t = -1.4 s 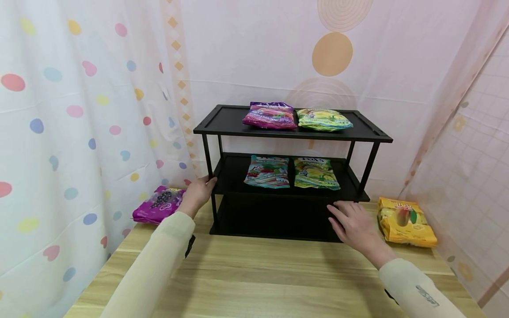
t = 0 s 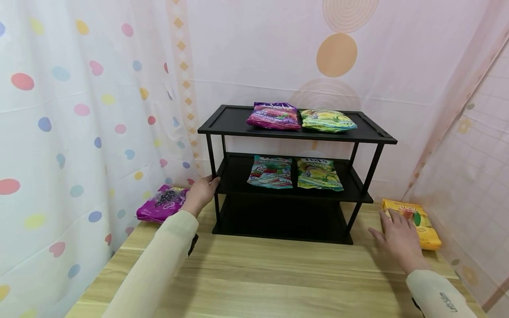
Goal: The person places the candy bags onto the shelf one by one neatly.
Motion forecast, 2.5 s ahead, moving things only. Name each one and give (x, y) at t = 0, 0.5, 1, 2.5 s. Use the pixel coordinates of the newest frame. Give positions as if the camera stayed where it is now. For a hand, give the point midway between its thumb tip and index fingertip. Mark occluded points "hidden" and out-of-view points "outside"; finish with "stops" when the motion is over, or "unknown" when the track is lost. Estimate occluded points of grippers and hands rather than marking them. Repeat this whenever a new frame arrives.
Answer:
yellow mango candy bag: (410, 224) (410, 224) (410, 224) (399, 232)
right hand: (361, 220) (372, 225) (374, 235) (373, 225)

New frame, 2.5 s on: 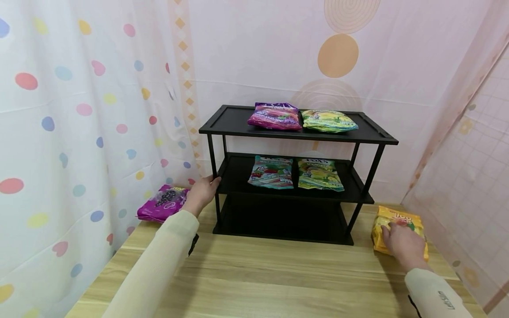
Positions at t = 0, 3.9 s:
right hand: (373, 225) (394, 238)

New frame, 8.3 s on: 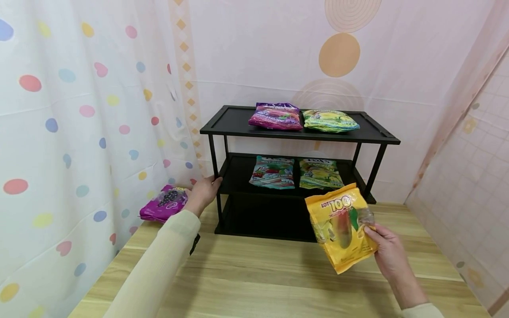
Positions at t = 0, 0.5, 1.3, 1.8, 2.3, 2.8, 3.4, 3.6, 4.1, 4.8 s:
yellow mango candy bag: (342, 227) (328, 240) (319, 256) (318, 251) (315, 238) (316, 228) stops
right hand: (349, 223) (333, 232) (321, 240) (321, 237) (321, 230) (322, 223) (324, 221) (322, 224) (311, 223) (301, 243)

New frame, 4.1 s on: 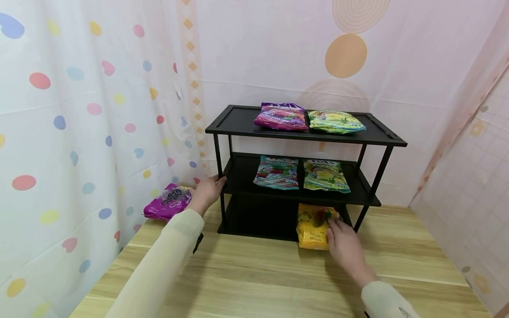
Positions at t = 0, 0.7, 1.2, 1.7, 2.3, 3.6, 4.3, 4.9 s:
yellow mango candy bag: (319, 226) (319, 226) (319, 224) (320, 221) (320, 220) (318, 213) stops
right hand: (315, 224) (305, 244) (305, 240) (304, 237) (298, 242) (297, 242) (299, 236) (307, 224)

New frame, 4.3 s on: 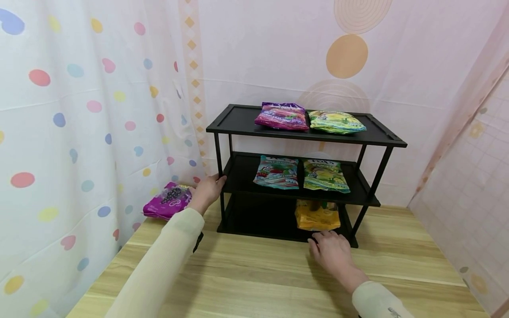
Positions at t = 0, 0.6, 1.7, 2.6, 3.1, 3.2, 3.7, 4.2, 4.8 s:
right hand: (298, 236) (306, 223) (327, 201) (353, 195) (362, 191) (362, 190) (359, 187) stops

